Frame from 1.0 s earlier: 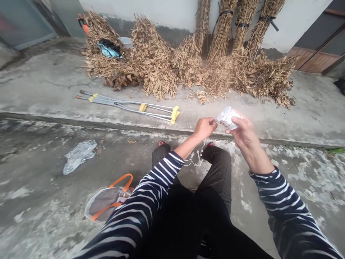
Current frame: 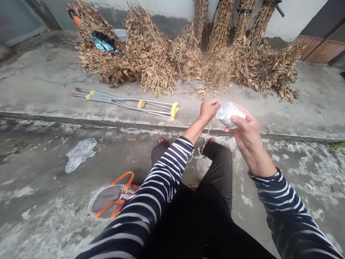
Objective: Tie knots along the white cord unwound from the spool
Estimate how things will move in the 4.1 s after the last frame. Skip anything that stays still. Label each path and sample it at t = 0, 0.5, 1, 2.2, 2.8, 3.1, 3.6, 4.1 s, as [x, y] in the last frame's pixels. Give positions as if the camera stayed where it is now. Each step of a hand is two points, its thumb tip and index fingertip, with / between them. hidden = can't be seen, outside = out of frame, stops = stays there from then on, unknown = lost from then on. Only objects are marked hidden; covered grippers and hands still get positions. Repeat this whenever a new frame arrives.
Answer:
white plastic spool of cord: [231, 115] [248, 109] [228, 119] [212, 137] [212, 144] [212, 149] [216, 148] [216, 151]
loose white cord: [204, 146] [202, 145] [202, 151] [196, 158] [189, 155] [185, 153] [189, 157] [188, 157]
left hand: [219, 105]/[222, 107] [223, 120]/[224, 121] [211, 136]/[215, 137] [206, 130]/[209, 133] [204, 129]/[203, 133] [203, 136]/[199, 138] [211, 145]/[213, 142] [200, 144]/[199, 144]
right hand: [230, 116]/[231, 106] [247, 109]/[248, 101] [224, 121]/[228, 113] [210, 139]/[208, 131] [211, 148]/[207, 141] [211, 152]/[207, 146] [219, 147]/[215, 142] [219, 150]/[214, 145]

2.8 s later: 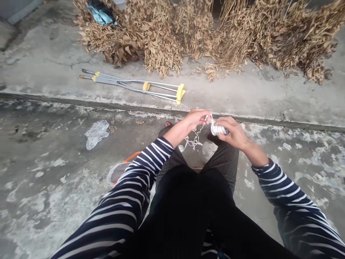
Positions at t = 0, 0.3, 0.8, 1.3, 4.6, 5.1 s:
white plastic spool of cord: [219, 129] [219, 134] [224, 133] [223, 136] [281, 130] [245, 124]
loose white cord: [195, 140] [191, 137] [194, 141] [193, 141] [195, 127] [194, 160]
left hand: [212, 113]/[210, 116] [210, 120]/[205, 122] [218, 130]/[220, 127] [206, 129]/[205, 128] [200, 76]/[206, 80] [237, 122]/[241, 112]
right hand: [217, 133]/[214, 126] [218, 137]/[214, 131] [226, 132]/[223, 127] [226, 135]/[221, 130] [294, 130]/[283, 119] [250, 123]/[244, 117]

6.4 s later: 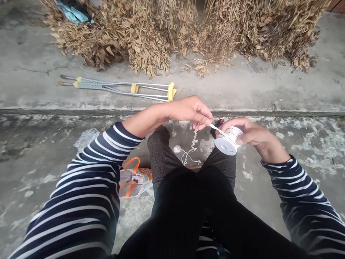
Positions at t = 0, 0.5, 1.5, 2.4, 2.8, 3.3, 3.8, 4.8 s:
white plastic spool of cord: [229, 141] [229, 141] [221, 137] [216, 136] [214, 136] [213, 140] [211, 139] [208, 142]
loose white cord: [193, 146] [189, 147] [190, 149] [188, 150] [188, 149] [188, 151] stops
left hand: [210, 127]/[204, 131] [208, 133]/[202, 134] [206, 128]/[206, 129] [202, 125]/[198, 131] [206, 124]/[203, 128] [202, 130]/[202, 130] [202, 127]/[201, 130] [200, 130]/[201, 132]
right hand: [235, 145]/[221, 133] [237, 141]/[223, 133] [223, 140]/[214, 132] [219, 139]/[211, 130] [217, 139]/[208, 127] [217, 139]/[203, 127] [214, 140]/[202, 128] [211, 145]/[202, 132]

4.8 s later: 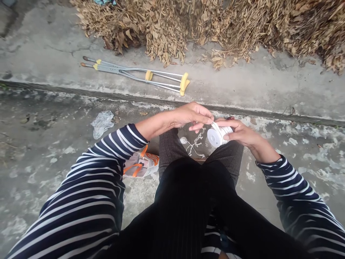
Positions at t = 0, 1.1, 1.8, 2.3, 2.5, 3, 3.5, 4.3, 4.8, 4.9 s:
white plastic spool of cord: [219, 135] [221, 129] [234, 114] [231, 114] [231, 117] [237, 120] [235, 120] [230, 123] [227, 123] [227, 122]
loose white cord: [196, 144] [196, 142] [199, 140] stops
left hand: [212, 123]/[212, 125] [216, 117]/[212, 119] [223, 111]/[225, 109] [226, 104]/[226, 109] [227, 105]/[225, 111] [226, 108]/[219, 115] [225, 107]/[230, 105] [224, 110]/[226, 113] [221, 109]/[225, 111] [221, 107]/[225, 108]
right hand: [222, 139]/[214, 125] [221, 134]/[217, 119] [236, 110]/[230, 105] [235, 112]/[227, 105] [236, 114]/[228, 107] [241, 116]/[229, 108] [243, 118]/[233, 103] [236, 122]/[229, 108] [233, 124]/[227, 107] [232, 122]/[226, 106]

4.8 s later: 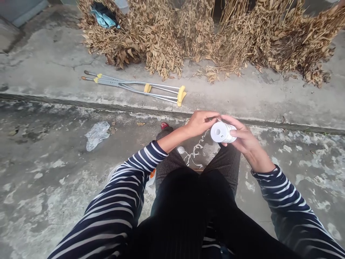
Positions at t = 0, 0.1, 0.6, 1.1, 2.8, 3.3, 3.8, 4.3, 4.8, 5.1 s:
white plastic spool of cord: [223, 132] [222, 131] [223, 129] [226, 128] hidden [298, 91] [272, 109] [245, 116] [234, 120] [229, 122]
loose white cord: [197, 147] [197, 147] [198, 149] [198, 149] hidden [193, 38] [190, 119] [217, 132] [205, 135] [205, 134]
right hand: [228, 132]/[222, 117] [227, 131]/[221, 116] [225, 132]/[222, 118] [230, 132]/[230, 116] unknown

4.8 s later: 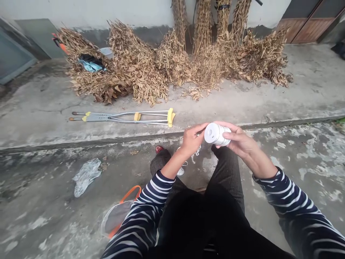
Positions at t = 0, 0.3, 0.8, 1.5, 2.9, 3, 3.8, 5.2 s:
white plastic spool of cord: [217, 135] [213, 137] [216, 130] [210, 130] [212, 133] [212, 133] [230, 117] [219, 127]
loose white cord: [196, 153] [197, 151] [202, 151] [197, 153] [199, 155] [199, 156] [184, 148] [189, 152]
left hand: [209, 129]/[212, 126] [207, 128]/[209, 127] [208, 134]/[209, 133] [205, 138]/[206, 138] [206, 136]/[207, 137] [208, 136]/[207, 138] [205, 138]/[209, 139] [209, 143]/[210, 147]
right hand: [221, 136]/[214, 124] [217, 140]/[212, 126] [217, 133]/[215, 122] [206, 136]/[212, 125] [206, 140]/[214, 127] [207, 139]/[216, 126] [223, 122]/[234, 111] [214, 132]/[218, 123]

